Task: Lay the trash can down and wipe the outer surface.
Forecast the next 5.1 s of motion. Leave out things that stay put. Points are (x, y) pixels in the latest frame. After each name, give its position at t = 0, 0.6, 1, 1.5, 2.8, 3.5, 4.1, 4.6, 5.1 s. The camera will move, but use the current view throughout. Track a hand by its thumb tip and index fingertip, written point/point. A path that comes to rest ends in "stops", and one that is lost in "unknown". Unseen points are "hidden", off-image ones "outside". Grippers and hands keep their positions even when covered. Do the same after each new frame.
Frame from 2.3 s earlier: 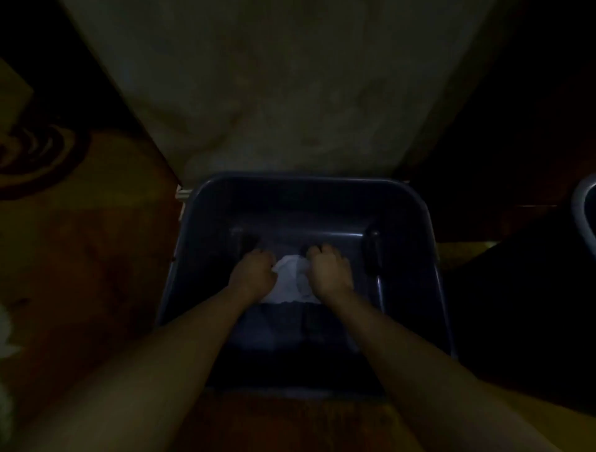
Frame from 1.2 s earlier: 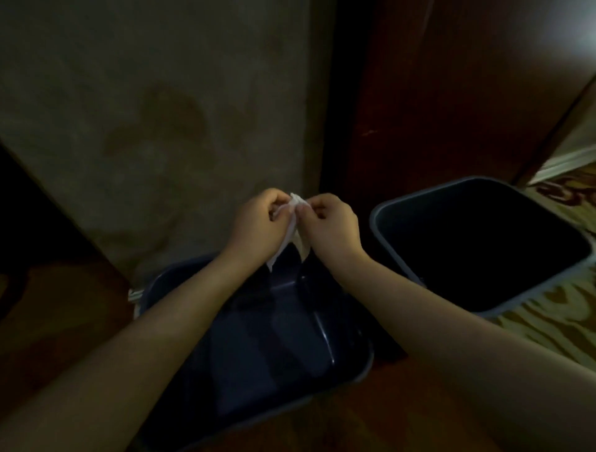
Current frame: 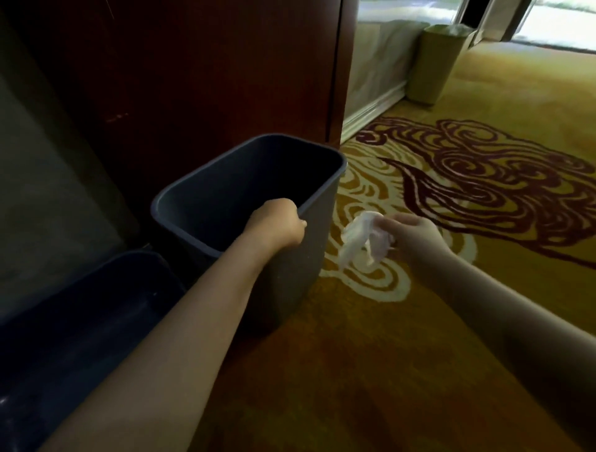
white tissue: (364, 240) (361, 182) (304, 229) (394, 227) (312, 287) (325, 210) (377, 211) (399, 218) (415, 187)
gray plastic trash can: (256, 228) (344, 239) (341, 270) (338, 274) (345, 272) (341, 274) (338, 275) (337, 276) (329, 224)
left hand: (304, 219)/(293, 220) (308, 213)/(307, 215) (288, 250)/(291, 246) (288, 249)/(291, 249) (279, 240)/(290, 240) (283, 236)/(289, 239) unknown
right hand: (375, 220)/(370, 225) (368, 166)/(357, 171) (307, 245)/(295, 224) (395, 237)/(390, 219) (316, 324)/(295, 286) (331, 221)/(326, 196) (385, 220)/(375, 211) (404, 222)/(395, 216) (422, 192)/(417, 180)

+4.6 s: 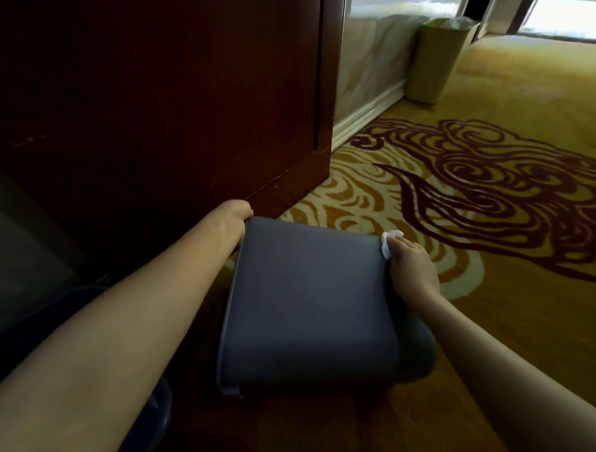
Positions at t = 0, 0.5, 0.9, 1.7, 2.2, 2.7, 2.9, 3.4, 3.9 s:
white tissue: (389, 242) (405, 210) (237, 243) (372, 230) (300, 219) (384, 240) (393, 263) (422, 244) (269, 268)
gray plastic trash can: (321, 306) (305, 254) (303, 273) (294, 282) (301, 283) (299, 285) (302, 289) (305, 283) (316, 291)
left hand: (255, 216)/(256, 224) (216, 204)/(229, 191) (200, 269)/(217, 248) (199, 243)/(217, 250) (208, 255)/(222, 258) (198, 201)/(213, 217) (215, 202)/(215, 220) (218, 213)/(220, 219) (234, 260)/(250, 255)
right hand: (394, 248)/(385, 239) (414, 217)/(408, 201) (227, 274)/(217, 229) (378, 248)/(378, 215) (314, 232)/(298, 207) (391, 255)/(385, 223) (398, 287)/(395, 253) (425, 265)/(426, 234) (278, 292)/(271, 255)

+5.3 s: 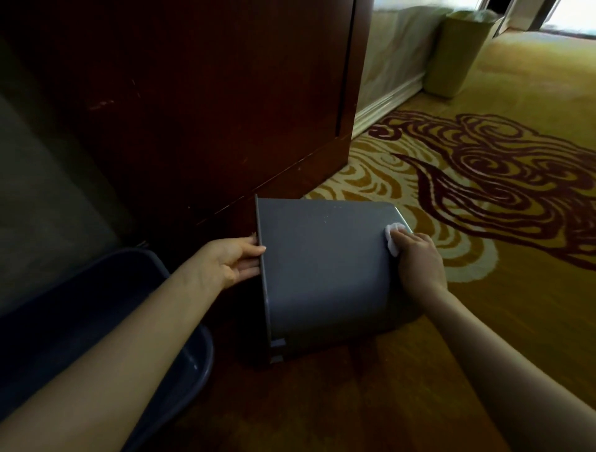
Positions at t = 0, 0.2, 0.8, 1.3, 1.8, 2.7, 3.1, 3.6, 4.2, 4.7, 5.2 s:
white tissue: (395, 237) (323, 215) (382, 209) (280, 252) (409, 253) (437, 216) (355, 220) (372, 234) (257, 216) (443, 231) (342, 255)
gray plastic trash can: (335, 275) (340, 272) (335, 272) (341, 273) (333, 275) (338, 229) (326, 255) (330, 267) (337, 269) (332, 273) (330, 271)
left hand: (265, 255)/(267, 240) (265, 256)/(266, 241) (266, 256)/(265, 240) (265, 255)/(270, 239) (264, 248)/(270, 240) (275, 182)/(285, 172) (267, 258)/(275, 239) (260, 228)/(268, 223) (252, 231)/(272, 226) (254, 229)/(267, 226) (254, 220)/(265, 217)
right hand: (404, 246)/(396, 223) (334, 228)/(326, 200) (386, 218)/(378, 211) (292, 270)/(272, 241) (417, 266)/(411, 240) (451, 226)/(445, 202) (368, 241)/(361, 205) (380, 258)/(373, 222) (266, 233)/(245, 201) (454, 233)/(446, 219) (349, 287)/(341, 245)

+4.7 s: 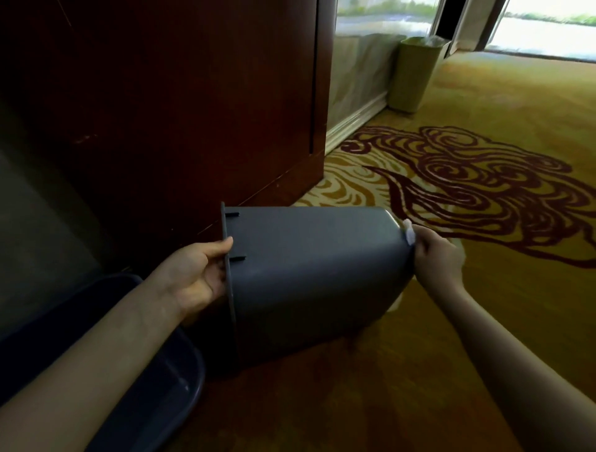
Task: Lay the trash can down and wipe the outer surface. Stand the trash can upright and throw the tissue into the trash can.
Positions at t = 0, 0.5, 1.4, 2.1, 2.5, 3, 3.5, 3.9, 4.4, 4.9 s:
white tissue: (409, 232) (320, 261) (308, 235) (388, 235) (232, 252) (377, 258) (407, 239) (394, 159) (346, 188) (340, 206)
gray plastic trash can: (312, 278) (306, 276) (310, 279) (294, 277) (294, 283) (295, 298) (320, 285) (329, 263) (258, 222) (257, 233)
left hand: (236, 243)/(249, 240) (236, 235)/(247, 232) (239, 197)/(245, 211) (210, 217)/(228, 231) (203, 229)/(230, 247) (221, 261)/(225, 265) (264, 271)/(270, 261) (289, 225)/(286, 206) (257, 216)/(265, 212) (250, 242)/(263, 238)
right hand: (418, 233)/(410, 221) (329, 290)/(318, 251) (317, 239)/(300, 219) (392, 245)/(397, 218) (241, 273)/(233, 241) (386, 262)/(380, 252) (408, 229)/(397, 232) (390, 146)/(386, 131) (340, 187)/(322, 174) (330, 203)/(319, 203)

